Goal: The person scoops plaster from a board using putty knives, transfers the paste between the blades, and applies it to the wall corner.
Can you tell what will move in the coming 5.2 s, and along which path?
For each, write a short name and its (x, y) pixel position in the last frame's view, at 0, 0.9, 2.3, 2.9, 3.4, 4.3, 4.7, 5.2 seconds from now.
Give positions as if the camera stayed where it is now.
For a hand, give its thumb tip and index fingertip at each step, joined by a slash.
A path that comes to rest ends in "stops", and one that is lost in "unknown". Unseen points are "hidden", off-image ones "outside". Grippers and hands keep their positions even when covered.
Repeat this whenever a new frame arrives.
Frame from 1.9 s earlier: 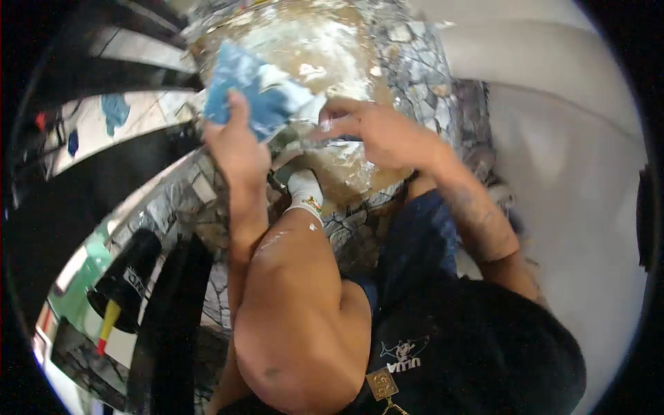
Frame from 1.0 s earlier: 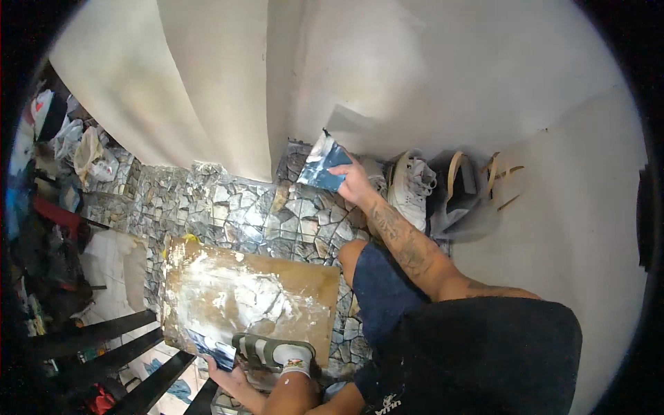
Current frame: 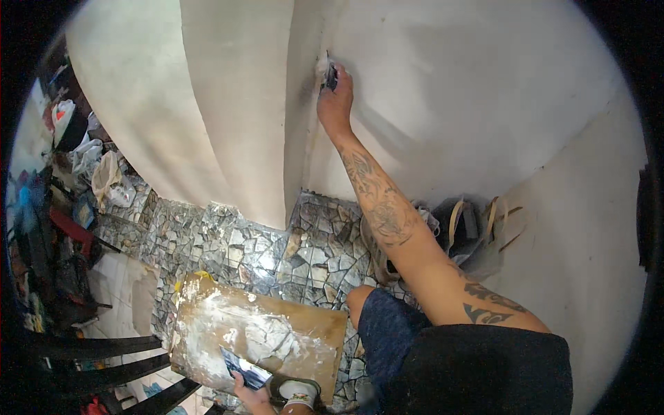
blue steel putty blade: (245, 370) (172, 354) (323, 300) (327, 301) (327, 301) (309, 304) (300, 294) (301, 292)
dark steel putty blade: (328, 75) (368, 248) (319, 71) (319, 71) (315, 76) (294, 135) (396, 224) (370, 280)
left hand: (233, 373)/(236, 364) (151, 366)/(148, 334) (315, 299)/(314, 299) (317, 300)/(318, 302) (321, 299)/(318, 306) (296, 303)/(299, 304) (287, 301)/(281, 290) (292, 299)/(281, 287)
right hand: (329, 87)/(334, 64) (388, 269)/(371, 208) (313, 89)/(328, 63) (316, 87)/(328, 63) (308, 94)/(321, 67) (300, 155)/(298, 106) (420, 248)/(416, 196) (385, 308)/(371, 265)

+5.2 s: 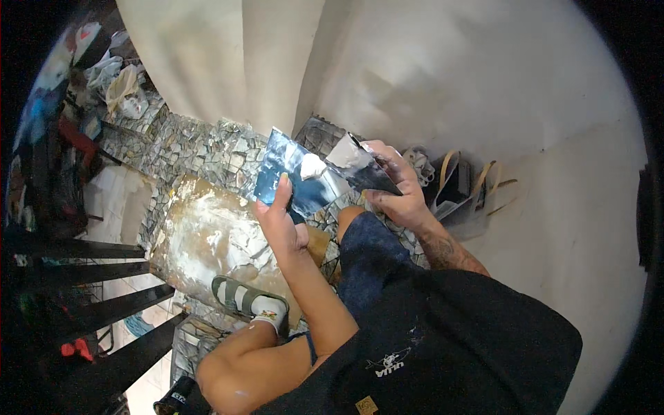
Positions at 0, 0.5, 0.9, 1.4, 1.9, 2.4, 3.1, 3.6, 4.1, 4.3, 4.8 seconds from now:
blue steel putty blade: (295, 177) (290, 183) (272, 183) (262, 188) (252, 209) (244, 212) (249, 204) (268, 192) (284, 187) (281, 184) (256, 203)
dark steel putty blade: (361, 166) (337, 170) (326, 161) (308, 203) (374, 2) outside outside (369, 88) (331, 185) (359, 159) (359, 24)
left hand: (284, 180)/(277, 170) (273, 187)/(266, 178) (261, 186)/(257, 182) (250, 195)/(248, 201) (238, 213)/(242, 211) (231, 218)/(234, 210) (234, 213)/(237, 204) (257, 199)/(255, 192) (272, 194)/(266, 186) (265, 190)/(261, 181) (243, 208)/(239, 199)
right hand: (370, 201)/(364, 150) (345, 193)/(327, 168) (359, 185)/(322, 154) (343, 212)/(300, 205) (372, 3)/outside outside (334, 2)/outside (381, 112)/(389, 67) (346, 206)/(320, 186) (362, 170)/(353, 139) (353, 28)/(361, 17)

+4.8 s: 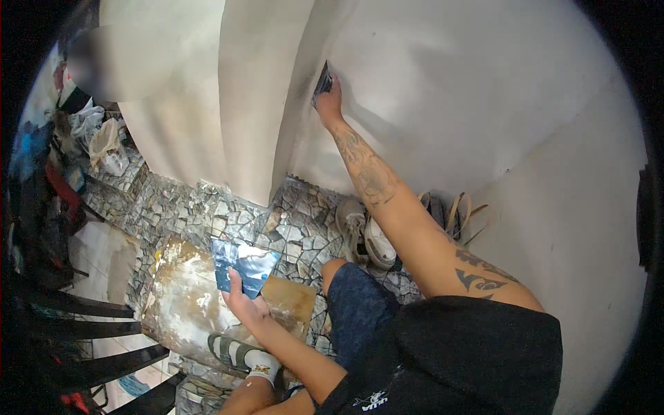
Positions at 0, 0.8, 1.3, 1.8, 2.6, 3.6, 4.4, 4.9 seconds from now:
blue steel putty blade: (243, 267) (246, 265) (250, 260) (255, 256) (249, 266) (250, 262) (258, 252) (248, 265)
dark steel putty blade: (323, 82) (310, 79) (294, 89) (315, 206) (334, 126) (307, 64) (307, 235) (345, 92)
right hand: (318, 86)/(324, 74) (308, 90)/(316, 71) (288, 107)/(299, 81) (332, 233)/(327, 185) (333, 136)/(343, 113) (305, 74)/(316, 55) (321, 254)/(301, 227) (345, 94)/(354, 76)

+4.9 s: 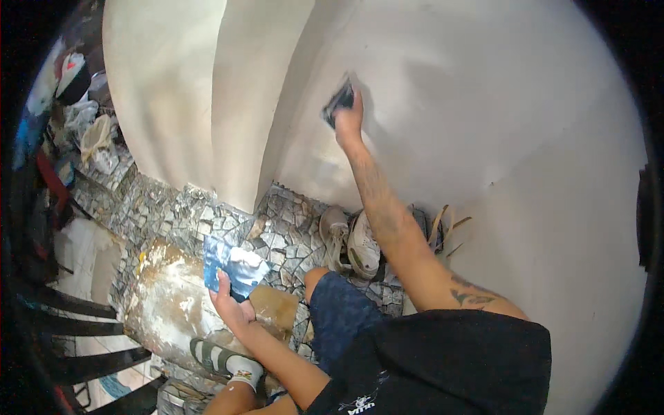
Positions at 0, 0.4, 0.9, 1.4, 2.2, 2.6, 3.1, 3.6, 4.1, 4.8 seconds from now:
blue steel putty blade: (233, 268) (237, 261) (234, 267) (237, 263) (245, 261) (241, 263) (242, 263) (245, 268) (248, 262) (245, 267)
dark steel putty blade: (338, 102) (341, 54) (323, 54) (316, 49) (291, 259) (309, 239) (292, 248) (292, 251) (291, 245) (287, 248)
left hand: (223, 273)/(219, 265) (225, 266)/(221, 259) (223, 271)/(221, 265) (225, 268)/(221, 262) (235, 265)/(230, 257) (230, 266)/(227, 262) (233, 267)/(228, 262) stops
right hand: (338, 104)/(348, 87) (338, 58)/(344, 42) (323, 57)/(329, 38) (311, 62)/(323, 38) (299, 269)/(277, 252) (321, 252)/(296, 233) (315, 267)/(286, 252) (311, 270)/(287, 254) (314, 270)/(290, 249) (308, 264)/(284, 248)

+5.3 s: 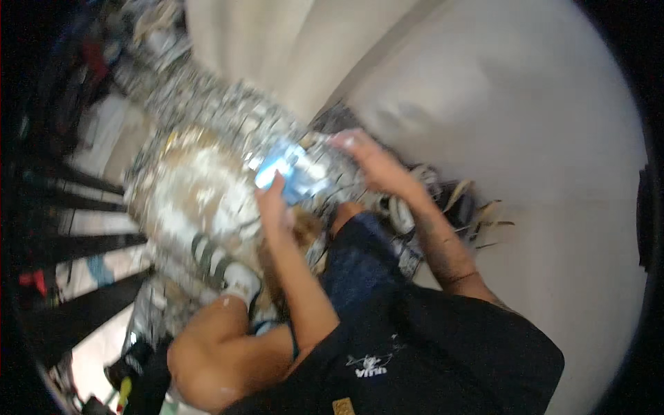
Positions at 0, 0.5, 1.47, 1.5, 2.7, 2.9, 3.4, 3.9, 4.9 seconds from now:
blue steel putty blade: (290, 172) (262, 182) (161, 171) (147, 182) (233, 122) (274, 93) (305, 80) (240, 98) (132, 197)
dark steel putty blade: (328, 140) (356, 138) (343, 142) (342, 139) (364, 133) (392, 117) (335, 67) (326, 88) (344, 105)
left hand: (278, 171)/(272, 173) (252, 184)/(247, 185) (138, 172)/(150, 160) (128, 182)/(140, 170) (216, 115)/(203, 107) (268, 85)/(253, 88) (285, 62)/(290, 65) (227, 83)/(226, 91) (118, 201)/(124, 195)
right hand: (360, 173)/(335, 142) (368, 145)/(365, 126) (340, 150)/(340, 148) (346, 145)/(347, 142) (382, 145)/(357, 129) (412, 128)/(382, 108) (375, 76)/(331, 56) (350, 99)/(309, 82) (351, 120)/(347, 106)

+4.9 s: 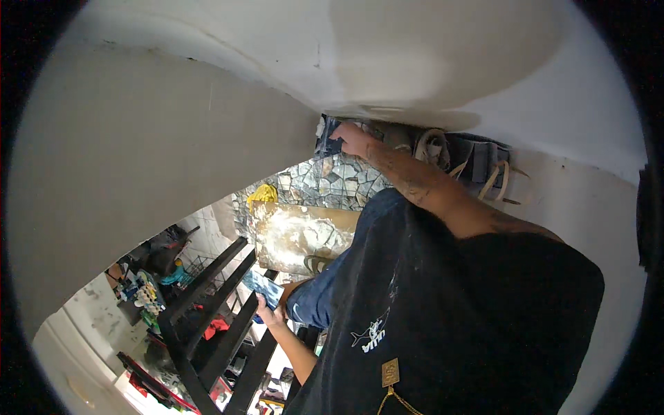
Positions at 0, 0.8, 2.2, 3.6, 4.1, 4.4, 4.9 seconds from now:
blue steel putty blade: (264, 287) (273, 288) (274, 248) (260, 277) (280, 299) (281, 291) hidden
dark steel putty blade: (328, 138) (311, 132) (203, 128) (342, 137) (322, 129) (320, 124) (310, 125)
left hand: (260, 296)/(259, 287) (265, 294)/(267, 286) (263, 255)/(266, 245) (254, 288)/(250, 276) (275, 307)/(270, 296) (275, 299)/(272, 288) unknown
right hand: (342, 144)/(330, 138) (308, 128)/(306, 117) (188, 93)/(194, 90) (356, 146)/(344, 140) (328, 136)/(323, 129) (320, 118)/(320, 115) (309, 119)/(311, 117)

